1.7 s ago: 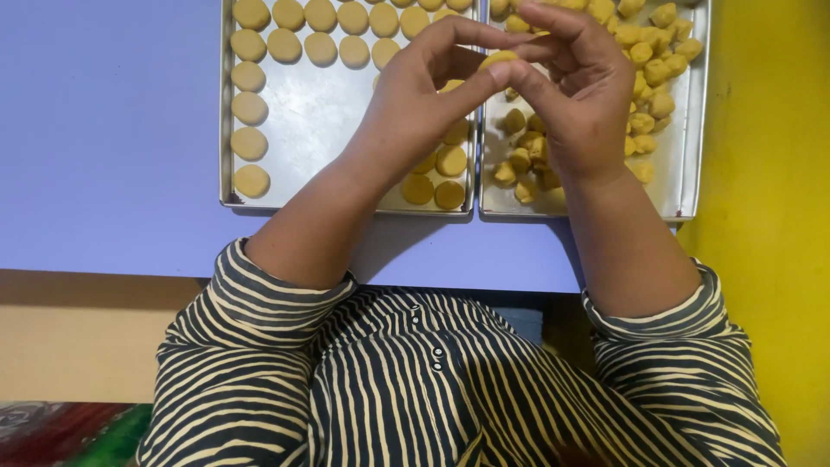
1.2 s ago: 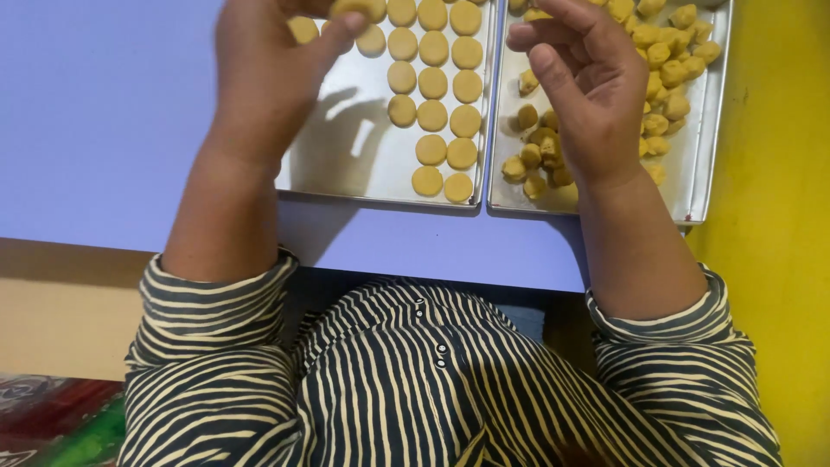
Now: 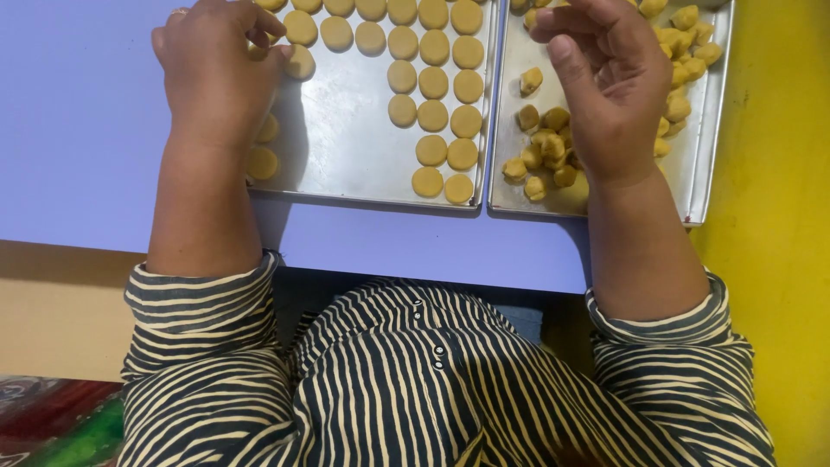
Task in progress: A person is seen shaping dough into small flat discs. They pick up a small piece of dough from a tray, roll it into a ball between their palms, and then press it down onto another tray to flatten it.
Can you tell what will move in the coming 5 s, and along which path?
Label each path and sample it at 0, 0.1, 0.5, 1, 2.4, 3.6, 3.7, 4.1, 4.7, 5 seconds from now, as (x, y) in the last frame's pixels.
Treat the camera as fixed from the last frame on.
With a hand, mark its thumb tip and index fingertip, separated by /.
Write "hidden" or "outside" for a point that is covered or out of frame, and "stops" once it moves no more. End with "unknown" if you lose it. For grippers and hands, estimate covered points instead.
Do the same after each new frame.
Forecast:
yellow dough piece: (530, 80) (530, 80) (530, 80) hidden (482, 73) (459, 79) (457, 79) hidden hidden hidden
left hand: (283, 47)/(280, 38) (294, 55)/(291, 43) (333, 33)/(319, 11) unknown
right hand: (557, 39)/(564, 5) (574, 27)/(579, 2) (609, 30)/(602, 21) (534, 85)/(530, 93) (485, 123)/(475, 62) (484, 129)/(477, 69) (461, 165)/(445, 113) (449, 175)/(435, 114) (466, 131)/(463, 57) (447, 161)/(436, 102)

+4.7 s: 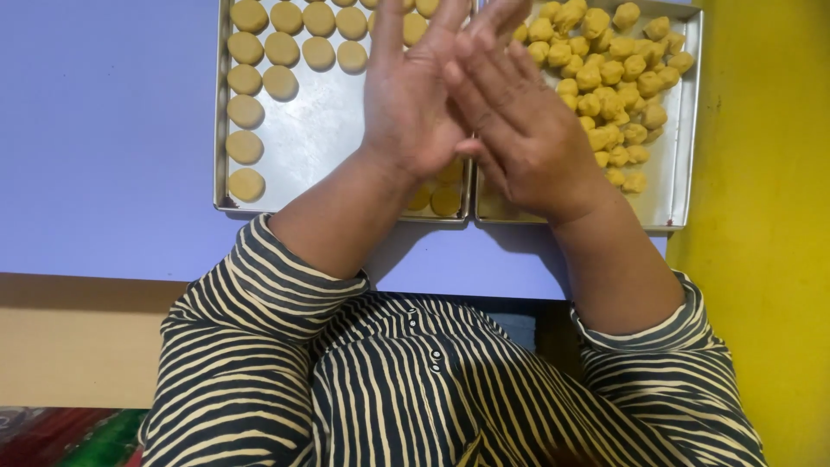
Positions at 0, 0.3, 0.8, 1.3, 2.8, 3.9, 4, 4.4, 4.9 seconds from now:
yellow dough piece: hidden hidden (464, 92) (438, 101) stops
right hand: (449, 152)/(443, 82) (432, 180)/(418, 126) (463, 141)/(462, 74) (448, 169)/(437, 115) (462, 150)/(440, 95) (487, 133)/(468, 65) (479, 138)/(458, 76) (473, 152)/(450, 95) (475, 157)/(445, 102)

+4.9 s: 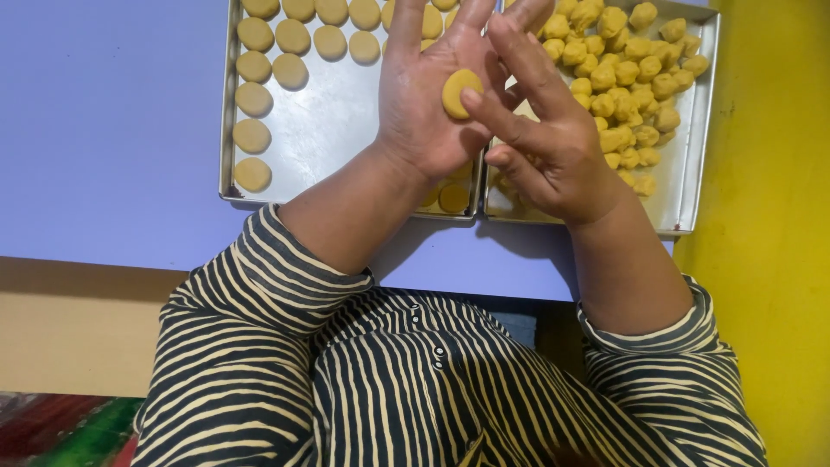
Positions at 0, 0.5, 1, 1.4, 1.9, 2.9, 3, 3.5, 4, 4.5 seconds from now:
yellow dough piece: (462, 93) (463, 95) (463, 101) (472, 104) (468, 112) (500, 111) (528, 81) (559, 50) (260, 43) (283, 109)
left hand: outside outside outside outside outside (455, 3)/outside (494, 8)/(548, 9) (548, 46)/(547, 35) (284, 56)/(263, 59) (291, 95)/(287, 97)
right hand: (492, 152)/(464, 96) (515, 147)/(483, 88) (522, 144)/(489, 90) (494, 154)/(464, 99) (529, 139)/(513, 68) (508, 113)/(524, 80) (536, 82)/(561, 43) (574, 49)/(606, 17) (583, 50)/(620, 2) (577, 53)/(614, 7)

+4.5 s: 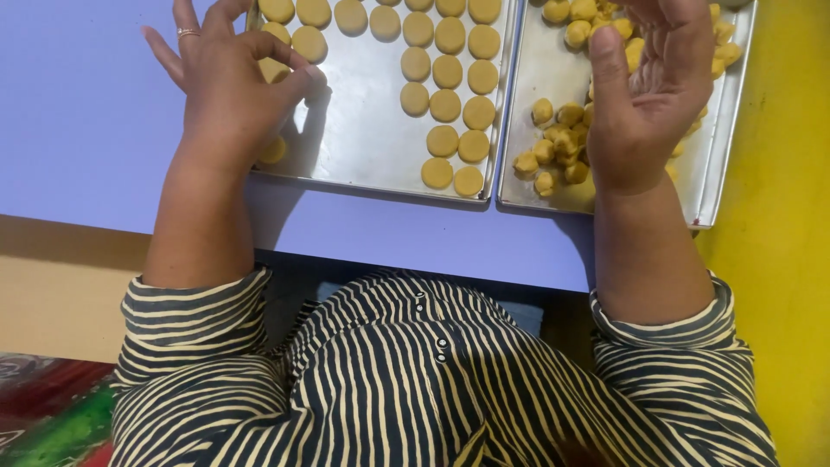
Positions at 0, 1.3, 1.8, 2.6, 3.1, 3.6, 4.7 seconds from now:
yellow dough piece: (578, 36) (578, 36) (584, 31) hidden hidden (504, 58) (515, 46)
left hand: (307, 69)/(303, 71) (342, 35)/outside unknown
right hand: (605, 28)/outside (676, 3)/(668, 5) (613, 57)/(594, 16) (549, 99)/(543, 81) (522, 86)/(504, 47) (499, 116)/(496, 52) (505, 110)/(511, 34)

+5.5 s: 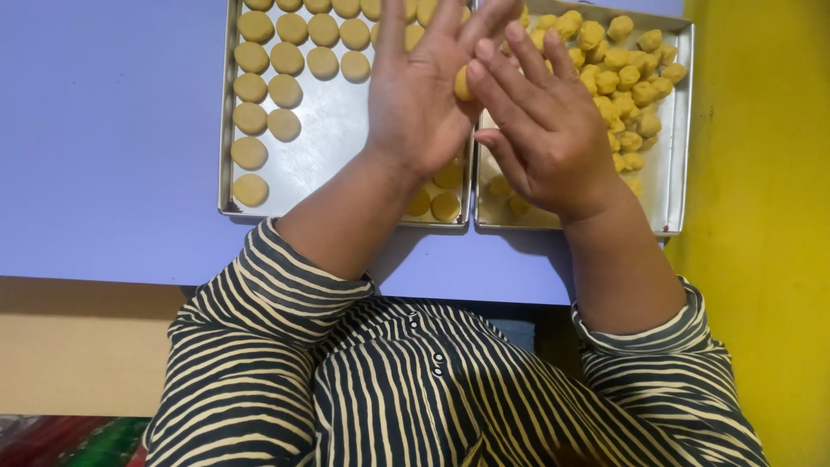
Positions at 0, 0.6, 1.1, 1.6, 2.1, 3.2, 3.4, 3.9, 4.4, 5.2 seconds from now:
yellow dough piece: (466, 83) (465, 86) (465, 88) hidden hidden hidden (462, 80) (451, 93) (448, 100) (447, 104)
left hand: outside (410, 10)/outside (406, 1)/outside (404, 2)/outside (428, 13)/outside (420, 12)/outside (402, 3)/outside (397, 4)/outside (407, 6)/outside (405, 2)/outside
right hand: (468, 142)/(465, 82) (442, 188)/(434, 118) (466, 148)/(465, 80) (452, 178)/(439, 124) (452, 167)/(446, 100) (442, 166)/(431, 106) (463, 135)/(462, 73) (474, 136)/(472, 65) (453, 141)/(437, 92) (461, 140)/(443, 90)

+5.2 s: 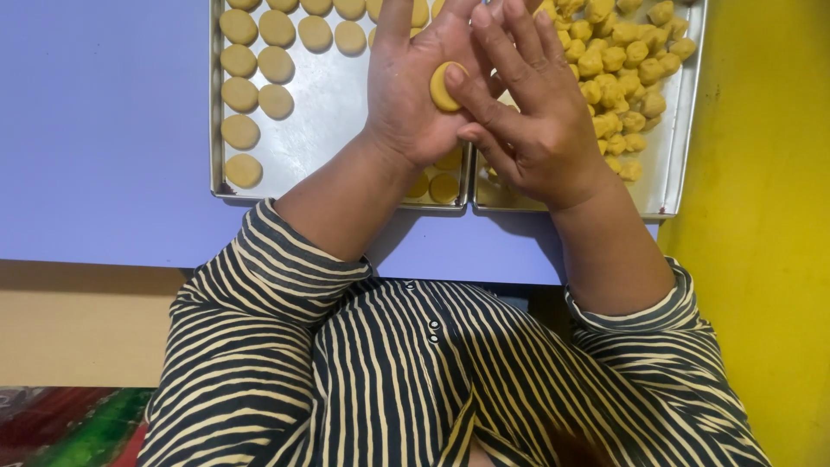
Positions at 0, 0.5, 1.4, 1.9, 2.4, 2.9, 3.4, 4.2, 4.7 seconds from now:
yellow dough piece: (449, 87) (450, 87) (453, 83) (449, 86) (449, 90) (457, 102) (466, 104) (504, 72) (487, 80)
left hand: outside outside outside outside outside outside outside (486, 34)/(490, 22) (483, 85)/(465, 80)
right hand: (462, 125)/(446, 71) (472, 122)/(455, 64) (460, 145)/(435, 98) (473, 138)/(445, 91) (479, 131)/(456, 76) (485, 130)/(458, 79) (489, 116)/(477, 70) (511, 75)/(540, 20) (492, 91)/(532, 18)

